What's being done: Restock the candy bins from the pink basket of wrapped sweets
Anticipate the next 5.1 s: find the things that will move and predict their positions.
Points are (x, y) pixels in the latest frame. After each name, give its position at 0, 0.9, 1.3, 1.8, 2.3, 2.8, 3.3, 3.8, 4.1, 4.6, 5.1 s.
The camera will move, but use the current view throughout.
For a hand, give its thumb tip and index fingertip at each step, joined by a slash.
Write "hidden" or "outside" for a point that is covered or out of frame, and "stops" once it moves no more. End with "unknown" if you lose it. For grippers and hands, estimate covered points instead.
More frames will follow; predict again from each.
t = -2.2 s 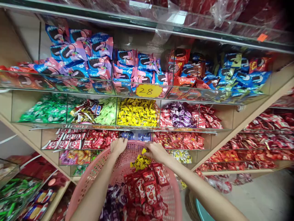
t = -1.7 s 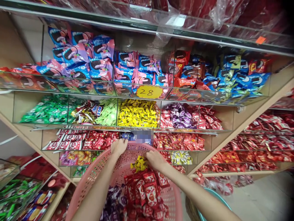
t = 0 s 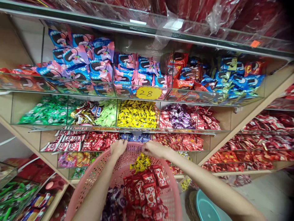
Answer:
yellow wrapped candy: hidden hidden (145, 120) (148, 123) (138, 148) (130, 166) hidden hidden hidden hidden hidden
yellow wrapped candy: hidden hidden hidden hidden hidden hidden hidden hidden (134, 117) (131, 133) (132, 165)

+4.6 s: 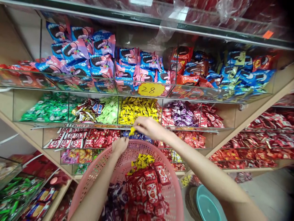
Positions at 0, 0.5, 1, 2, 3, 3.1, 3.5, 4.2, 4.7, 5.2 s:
yellow wrapped candy: (132, 131) (134, 162) hidden hidden hidden hidden hidden hidden hidden hidden
yellow wrapped candy: hidden hidden hidden (136, 114) (133, 156) (129, 159) (129, 159) (129, 159) (129, 159) hidden
yellow wrapped candy: hidden hidden hidden hidden hidden hidden hidden (143, 106) (130, 138) (134, 156)
right hand: (136, 128)/(135, 129) (135, 159)/(134, 161) (131, 139)/(129, 140) (136, 114)/(134, 115) (136, 152)/(135, 153) (135, 148)/(134, 149) (147, 114)/(145, 114) (146, 108)/(144, 108) (135, 135)/(133, 136) (135, 151)/(134, 151)

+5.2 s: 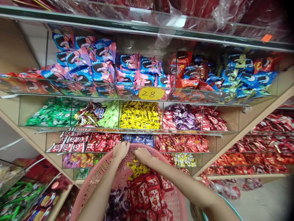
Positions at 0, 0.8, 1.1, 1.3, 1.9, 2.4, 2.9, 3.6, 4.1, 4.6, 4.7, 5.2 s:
yellow wrapped candy: hidden hidden hidden hidden (148, 117) (135, 159) (135, 161) hidden hidden hidden hidden hidden
yellow wrapped candy: hidden hidden hidden hidden hidden hidden hidden hidden (153, 113) (134, 161) stops
right hand: (137, 154)/(136, 155) (150, 120)/(147, 121) (148, 119)/(146, 120) (148, 117)/(146, 117) (148, 117)/(147, 117) (140, 155)/(139, 156) (140, 155)/(139, 156) (150, 116)/(150, 117) (153, 114)/(154, 116) (136, 157)/(138, 158) (137, 158)/(138, 160) (139, 162)/(138, 161)

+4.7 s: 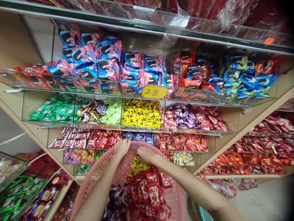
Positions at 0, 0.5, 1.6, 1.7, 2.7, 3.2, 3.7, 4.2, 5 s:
yellow wrapped candy: hidden hidden hidden hidden hidden (146, 121) (133, 160) (133, 162) hidden
right hand: (138, 155)/(139, 157) (139, 159)/(139, 159) (133, 162)/(130, 161) (132, 162)/(130, 161) (146, 123)/(144, 122) (145, 122)/(146, 120) (135, 161)/(134, 158) (133, 160)/(133, 156) (154, 112)/(153, 113)

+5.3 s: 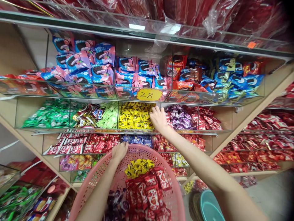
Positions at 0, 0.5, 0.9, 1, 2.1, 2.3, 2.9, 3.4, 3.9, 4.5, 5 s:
yellow wrapped candy: (151, 112) (138, 143) (132, 163) hidden hidden hidden hidden hidden hidden hidden hidden
yellow wrapped candy: hidden hidden hidden hidden hidden (146, 117) (140, 128) (137, 162) hidden hidden hidden
right hand: (152, 115)/(152, 116) (142, 140)/(142, 142) (134, 160)/(134, 161) (133, 160)/(132, 161) (144, 123)/(145, 116) (145, 122)/(145, 115) (141, 132)/(138, 127) (139, 158)/(138, 157) (136, 153)/(139, 152) (144, 125)/(144, 120) (147, 121)/(148, 116)

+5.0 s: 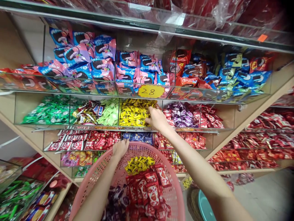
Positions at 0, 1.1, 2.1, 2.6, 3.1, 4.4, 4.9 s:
yellow wrapped candy: (147, 122) (137, 158) hidden hidden hidden hidden hidden
yellow wrapped candy: hidden hidden hidden (144, 118) (137, 161) hidden hidden
right hand: (148, 119)/(149, 113) (138, 151)/(136, 151) (143, 123)/(139, 120) (146, 119)/(141, 115) (140, 163)/(136, 161) (132, 123)/(132, 121) (139, 117)/(138, 117)

